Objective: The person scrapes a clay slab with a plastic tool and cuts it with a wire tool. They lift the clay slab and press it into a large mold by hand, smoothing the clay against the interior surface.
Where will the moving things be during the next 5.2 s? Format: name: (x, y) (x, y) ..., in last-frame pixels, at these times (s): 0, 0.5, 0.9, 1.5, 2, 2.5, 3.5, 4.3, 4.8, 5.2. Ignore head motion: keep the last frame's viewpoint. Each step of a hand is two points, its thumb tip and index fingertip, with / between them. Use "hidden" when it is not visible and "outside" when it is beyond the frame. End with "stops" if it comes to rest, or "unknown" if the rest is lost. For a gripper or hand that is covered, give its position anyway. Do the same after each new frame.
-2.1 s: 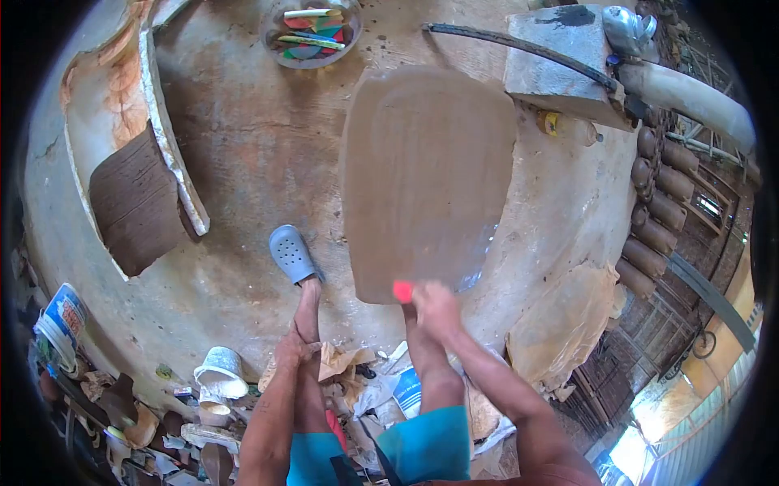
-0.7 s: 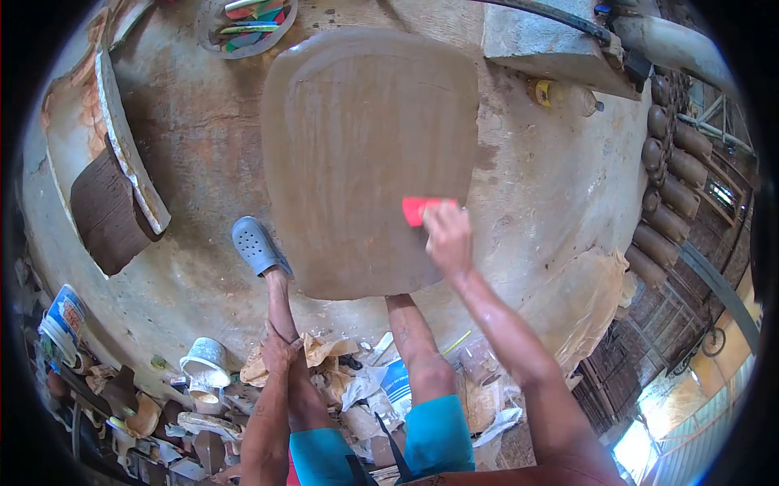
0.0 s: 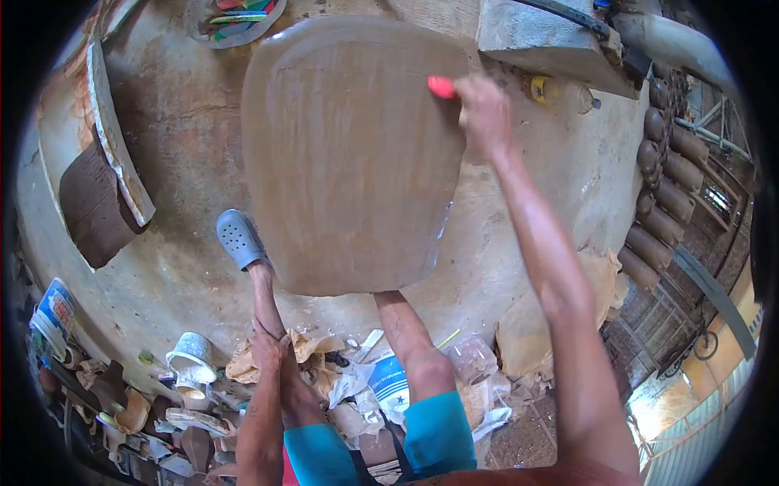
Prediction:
red plastic scraper: (443, 86) (416, 288) (354, 286) (226, 196) (234, 155) stops
black bow-shaped wire cutter: (554, 9) (554, 9) (554, 9) (554, 9) outside (502, 3) (592, 100) (608, 18) (514, 125) (427, 28)
left hand: (288, 337)/(249, 315) (279, 336)/(245, 310) (272, 336)/(239, 307) (225, 315)/(218, 303) (215, 318)/(206, 309) (583, 131)/(544, 108) (562, 33)/(568, 44) (635, 201)/(613, 178) (309, 150)/(333, 82) (281, 33)/(290, 7)
right hand: (469, 105)/(457, 92) (427, 295)/(423, 285) (341, 297)/(343, 295) (200, 215)/(208, 196) outside (549, 79)/(556, 66) (614, 222)/(613, 201) (653, 170)/(662, 146) (600, 158)/(602, 125) (532, 85)/(533, 62)

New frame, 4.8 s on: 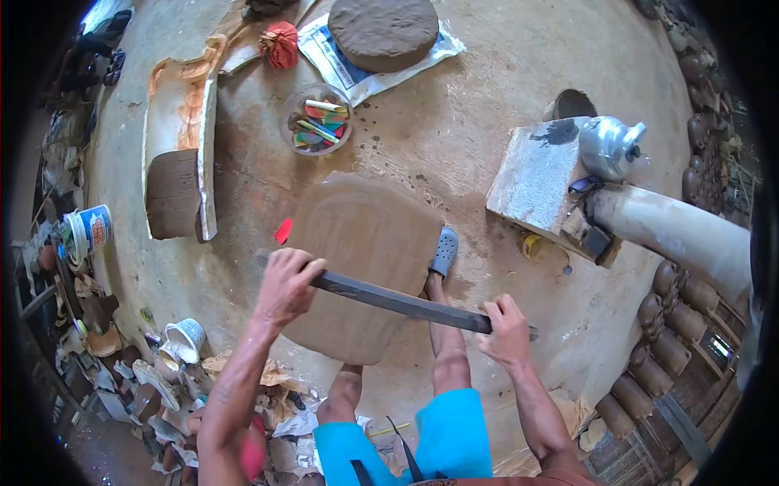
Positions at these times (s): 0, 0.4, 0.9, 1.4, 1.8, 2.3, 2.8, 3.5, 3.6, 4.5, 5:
black bow-shaped wire cutter: (396, 303) (402, 218) (388, 195) (382, 190) (380, 191) (379, 201) (373, 201) (357, 230) (356, 234) (336, 296) (326, 333)
left hand: (308, 281)/(323, 259) (322, 196)/(330, 183) (299, 173)/(305, 161) (299, 162)/(308, 152) (298, 163)/(307, 152) (294, 176)/(304, 166) (294, 175)/(304, 167) (286, 204)/(293, 197) (283, 207)/(291, 201) (269, 271)/(276, 265) (264, 309)/(270, 304)
right hand: (481, 327)/(486, 307) (479, 260)/(485, 244) (462, 237)/(458, 215) (451, 238)/(448, 216) (450, 238)/(446, 216) (450, 245)/(448, 223) (454, 242)/(453, 229) (443, 268)/(443, 259) (441, 274)/(442, 264) (416, 329)/(419, 319) (399, 359)/(401, 349)

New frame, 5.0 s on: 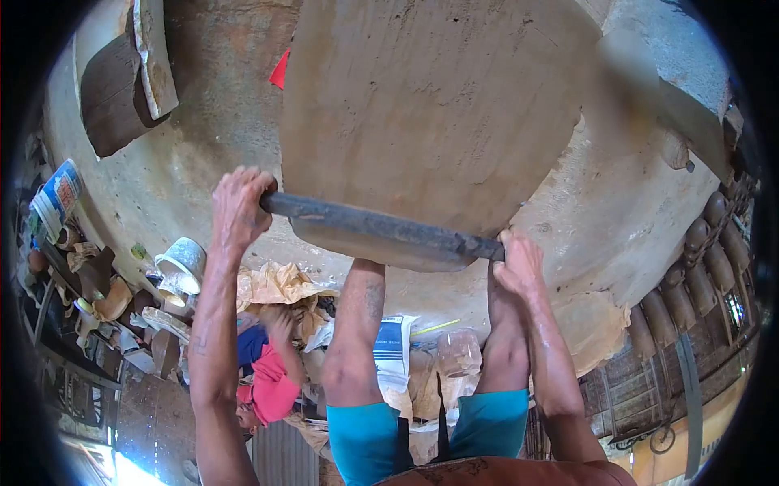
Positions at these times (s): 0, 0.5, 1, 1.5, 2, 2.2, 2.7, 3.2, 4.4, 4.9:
black bow-shaped wire cutter: (383, 226) (372, 268) (369, 297) (661, 65) outside outside stops
large smoothed clay slab: (426, 115) (426, 115) (426, 115) (426, 115) (426, 115) (426, 115) (426, 115) (427, 99) (407, 142) (436, 92)
left hand: (259, 200)/(267, 188) (267, 245)/(273, 234) (259, 289)/(261, 259) (377, 307)/(369, 281) (579, 252)/(570, 228) (623, 235)/(613, 207) (606, 116)/(586, 72) outside (481, 20)/outside (508, 12)/(377, 31)
right hand: (503, 261)/(505, 244) (474, 294)/(479, 276) (474, 308)/(477, 292) (697, 233)/(711, 221) unknown

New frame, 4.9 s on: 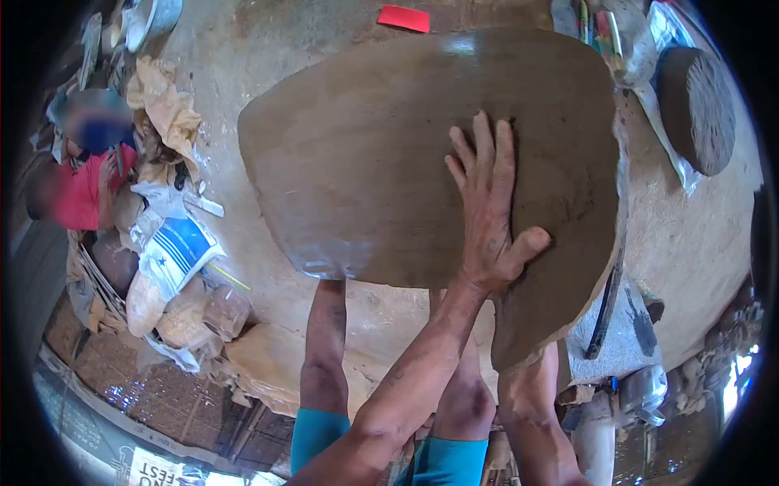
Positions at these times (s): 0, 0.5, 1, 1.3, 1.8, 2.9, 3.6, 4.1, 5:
large smoothed clay slab: (444, 170) (379, 211) (244, 470) outside (53, 337) hidden hidden hidden hidden
left hand: (558, 240)/(494, 120) outside/(258, 236) unknown
right hand: (541, 316)/(520, 288) (425, 460)/(408, 424) outside/(246, 484) outside/(208, 483) unknown

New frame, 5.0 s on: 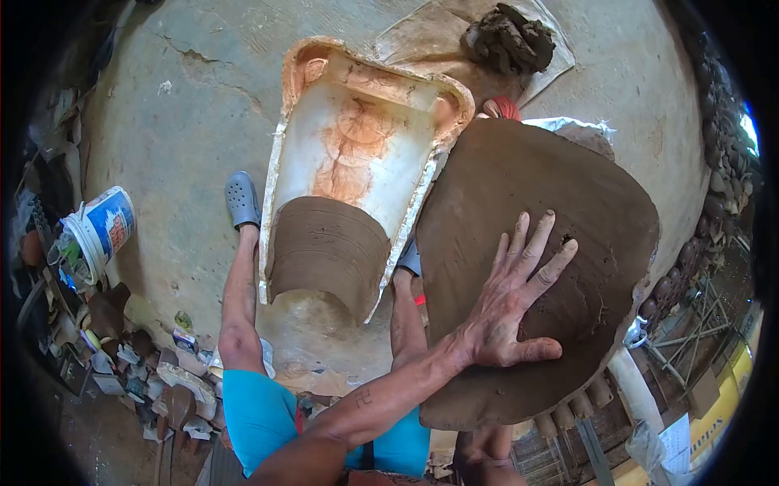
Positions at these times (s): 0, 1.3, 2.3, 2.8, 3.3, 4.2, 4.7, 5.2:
large smoothed clay slab: (529, 267) (345, 146) (368, 150) (363, 149) stops
left hand: (557, 362)/(569, 240) (279, 166)/(313, 166) (310, 158)/(312, 142) (316, 161)/(313, 127) (307, 155)/(310, 117) (303, 159)/(306, 120) (298, 152)/(296, 122) (302, 137)/(293, 95)
right hand: (497, 402)/(482, 382) (298, 139)/(341, 109) (425, 179)/(436, 179) (409, 177)/(420, 187) (406, 177)/(416, 184) (401, 182)/(412, 184) (405, 186)/(415, 196) (421, 172)/(453, 168)

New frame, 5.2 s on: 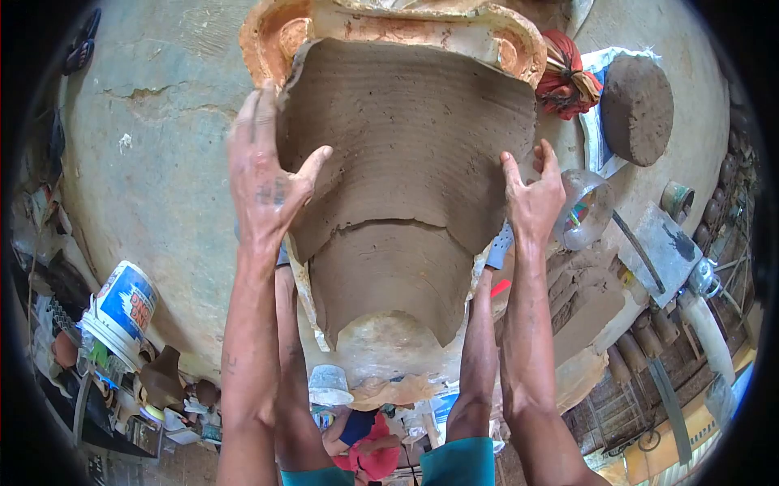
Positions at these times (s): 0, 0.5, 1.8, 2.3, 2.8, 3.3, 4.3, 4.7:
large smoothed clay slab: (408, 136) (411, 135) (401, 136) (402, 133) (400, 137) (391, 145) (393, 197) (392, 189)
left hand: (309, 146)/(269, 84) (292, 138)/(299, 75) (312, 182)/(292, 117) (291, 156)/(288, 104) (301, 143)/(288, 103) (236, 225)/(211, 178) (310, 238)/(272, 194) (276, 223)/(270, 191)
right hand: (504, 153)/(544, 139) (498, 138)/(528, 103) (491, 152)/(531, 124) (501, 143)/(530, 113) (506, 147)/(535, 116) (381, 347)/(404, 322) (418, 291)/(437, 230) (326, 256)/(346, 188)

